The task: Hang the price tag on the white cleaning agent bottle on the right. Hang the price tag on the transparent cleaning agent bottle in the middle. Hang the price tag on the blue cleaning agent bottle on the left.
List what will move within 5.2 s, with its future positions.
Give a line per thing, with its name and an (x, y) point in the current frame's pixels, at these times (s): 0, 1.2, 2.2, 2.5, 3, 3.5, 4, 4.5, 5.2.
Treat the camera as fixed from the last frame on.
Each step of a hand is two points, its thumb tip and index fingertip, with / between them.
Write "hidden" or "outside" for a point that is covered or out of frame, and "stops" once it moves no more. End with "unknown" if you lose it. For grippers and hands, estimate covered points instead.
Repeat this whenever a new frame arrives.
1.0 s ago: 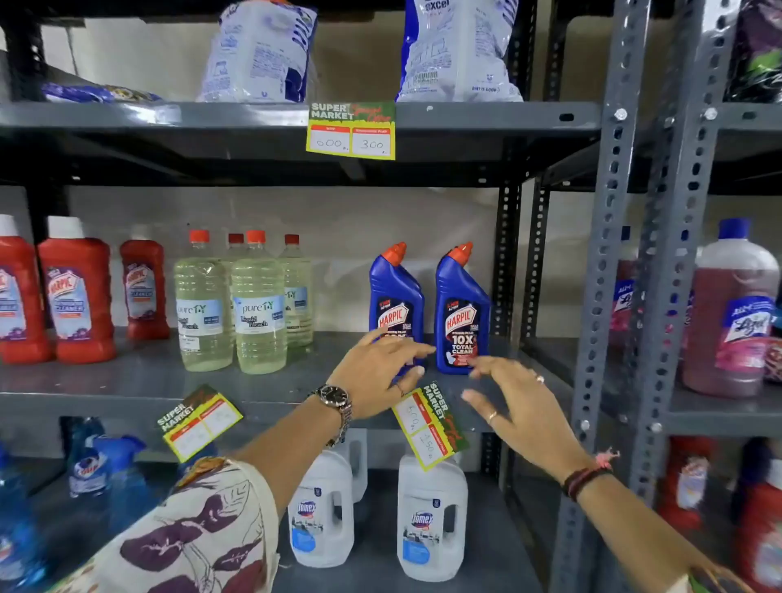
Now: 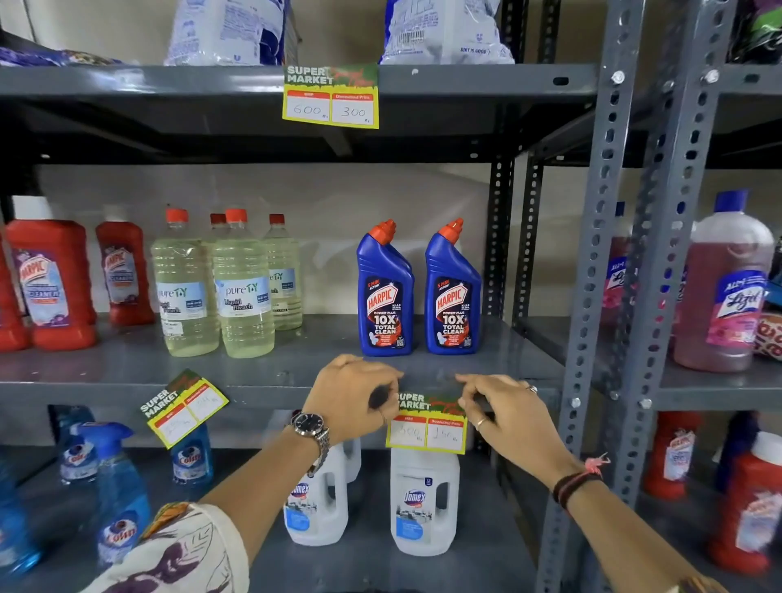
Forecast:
yellow and green supermarket price tag: (426, 423) (425, 413) (330, 409) (330, 409) (330, 409) (330, 409) (330, 409) hidden hidden
yellow and green supermarket price tag: (183, 408) (183, 408) (164, 407) (153, 399) (154, 417) (156, 409) (167, 409) stops
left hand: (393, 397)/(388, 396) (397, 394)/(380, 375) (134, 419)/(137, 411) (122, 389)/(123, 392) (120, 402)/(115, 402) (139, 390)/(112, 390) (123, 394)/(119, 388) outside outside
right hand: (466, 402)/(467, 405) (450, 393)/(462, 382) (177, 375)/(183, 373) (187, 368)/(196, 373) (194, 388)/(195, 395) (185, 389)/(198, 381) (227, 393)/(209, 374) outside outside

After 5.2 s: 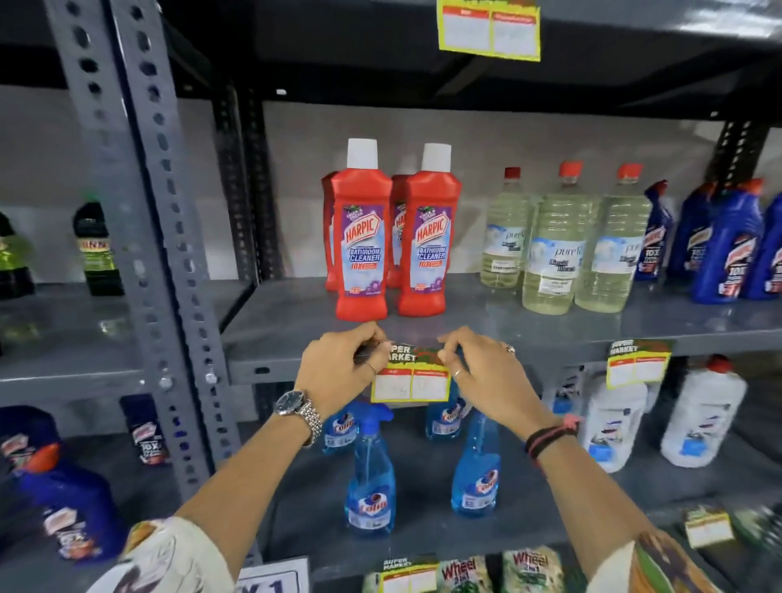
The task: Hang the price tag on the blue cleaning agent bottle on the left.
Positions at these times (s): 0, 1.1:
left hand: (386, 344)/(378, 347) (383, 362)/(374, 348)
right hand: (446, 356)/(449, 362) (424, 355)/(439, 349)

